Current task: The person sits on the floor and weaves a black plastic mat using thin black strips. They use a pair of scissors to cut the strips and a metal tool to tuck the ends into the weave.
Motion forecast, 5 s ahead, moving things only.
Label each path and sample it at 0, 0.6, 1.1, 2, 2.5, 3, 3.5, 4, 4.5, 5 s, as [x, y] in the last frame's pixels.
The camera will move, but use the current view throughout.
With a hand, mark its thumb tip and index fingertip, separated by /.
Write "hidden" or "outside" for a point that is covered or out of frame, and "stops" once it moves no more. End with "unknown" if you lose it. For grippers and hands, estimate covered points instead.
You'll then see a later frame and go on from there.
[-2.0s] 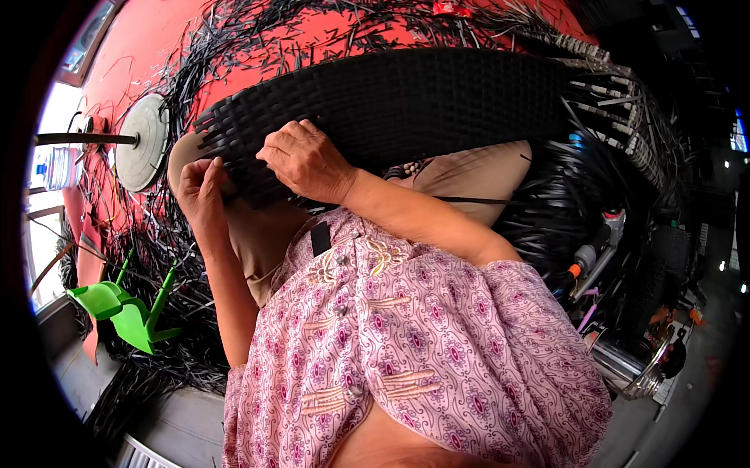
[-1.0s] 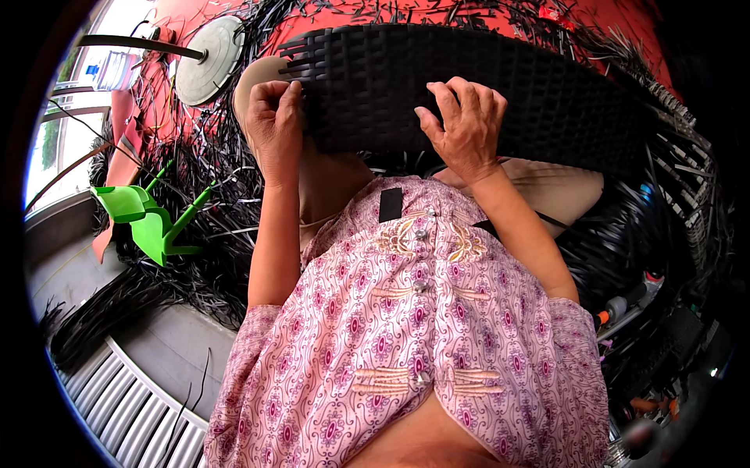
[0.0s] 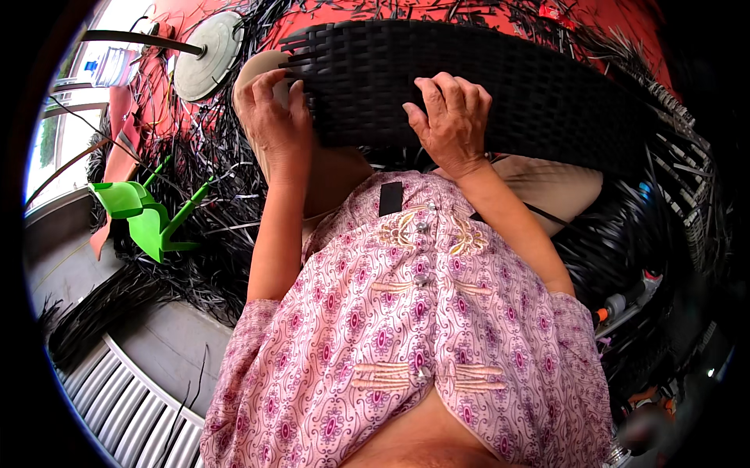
black woven wicker frame: [451, 84] [487, 87] [500, 82] [497, 38] [452, 41] [451, 45] [381, 39] [381, 48] [379, 51] [407, 66]
left hand: [296, 82]/[285, 76] [379, 114]/[378, 89] [377, 103]/[373, 80] [342, 69]/[352, 12] [377, 45]/[388, 18] [443, 79]/[448, 40] [458, 106]/[458, 60] [203, 35]/[207, 38] [199, 30]/[200, 36] [187, 37]/[190, 35]
right hand: [408, 108]/[418, 83] [411, 110]/[420, 86] [498, 103]/[510, 89] [622, 110]/[639, 126] [524, 128]/[571, 132] [560, 150]/[572, 149] [595, 144]/[588, 147] [602, 154]/[589, 158] [601, 153]/[592, 152] [584, 152]/[582, 153]

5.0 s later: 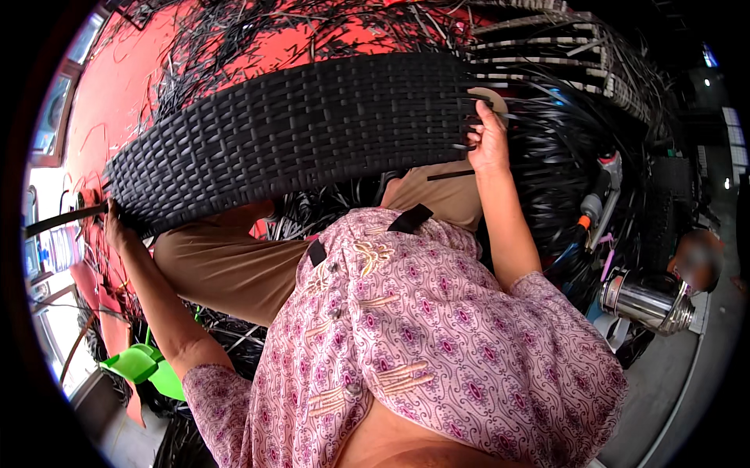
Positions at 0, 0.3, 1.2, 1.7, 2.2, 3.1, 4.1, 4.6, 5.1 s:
black woven wicker frame: [293, 129] [294, 131] [289, 128] [293, 127] [283, 130] [255, 150] [270, 151] [304, 136] [325, 139]
left hand: [111, 196]/[112, 193] [111, 195]/[112, 191] [312, 137]/[313, 117] [321, 141]/[321, 117] [331, 138]/[323, 120] [288, 154]/[263, 150] [162, 256]/[156, 248] [278, 76]/[266, 84] [261, 92]/[262, 103]
right hand: [478, 102]/[478, 104] [470, 106]/[473, 106] [374, 141]/[380, 114] [357, 138]/[370, 110] [358, 133]/[370, 110] [372, 123]/[382, 105] [347, 161]/[345, 146] [446, 89]/[448, 87] [464, 45]/[463, 43]

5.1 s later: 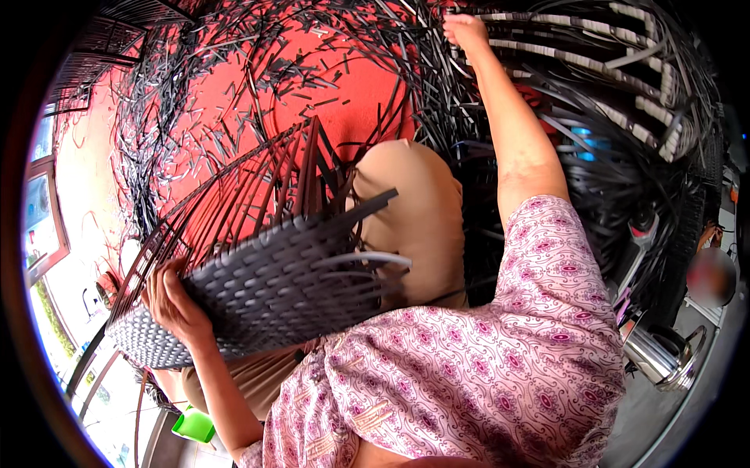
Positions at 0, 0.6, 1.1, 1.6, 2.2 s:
black woven wicker frame: [258, 275] [252, 229] [252, 237] [254, 233] [248, 241]
left hand: [164, 276]/[178, 262] [156, 269]/[172, 259] [162, 271]/[176, 261] [154, 265]/[169, 258] [158, 260]/[173, 251]
right hand: [444, 22]/[441, 19] [432, 62]/[433, 46] [446, 65]/[452, 53] [378, 69]/[392, 38] [424, 44]/[431, 48]

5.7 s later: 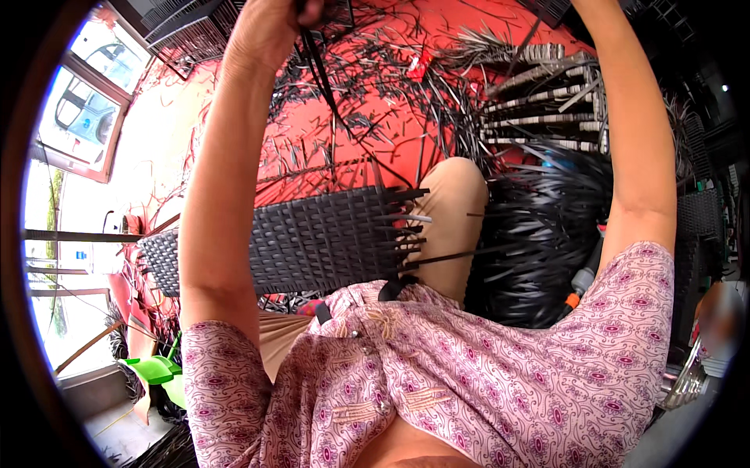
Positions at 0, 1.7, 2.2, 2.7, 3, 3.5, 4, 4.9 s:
bunch of long black plastic strips: [314, 53] hidden hidden [332, 72] outside [385, 58] [340, 24] [376, 24]

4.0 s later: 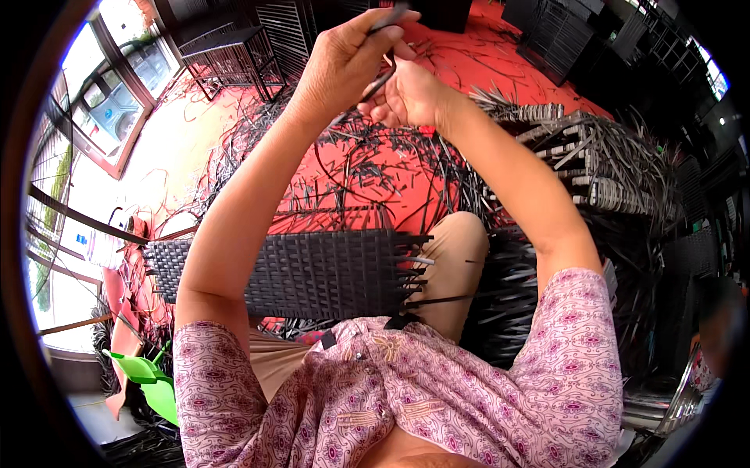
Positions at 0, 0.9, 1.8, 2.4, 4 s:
bunch of long black plastic strips: [377, 82] [404, 84] [412, 92] [409, 92] [178, 243]
left hand: [395, 33]/[417, 18] [369, 77]/[371, 52] [391, 133]/[404, 125] [382, 138]/[394, 136] [154, 165]/[163, 161]
right hand: [388, 41]/[356, 100] [403, 54]/[397, 50] [418, 58]/[413, 60] [422, 36]/[410, 32] unknown

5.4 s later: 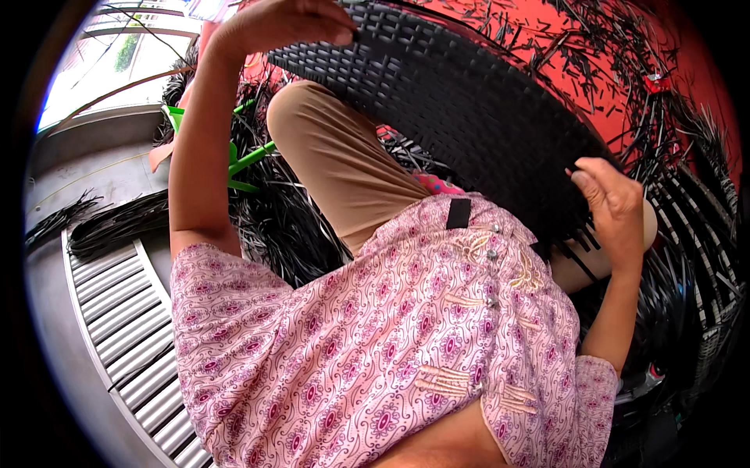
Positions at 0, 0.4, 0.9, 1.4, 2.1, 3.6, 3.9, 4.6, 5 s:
bunch of long black plastic strips: [457, 88] [411, 71] [419, 64] [407, 54] outside hidden [690, 387] hidden hidden
left hand: [334, 40]/[344, 33] [264, 24]/[269, 19] [272, 10]/[268, 14] [262, 4]/[257, 10] outside [382, 4]/[390, 11] [408, 11]/[412, 22] [249, 27]/[254, 39] outside
right hand: [575, 173]/[579, 166] [549, 172]/[553, 165] [555, 175]/[559, 165] [560, 177]/[566, 169] [694, 209]/[710, 189] unknown

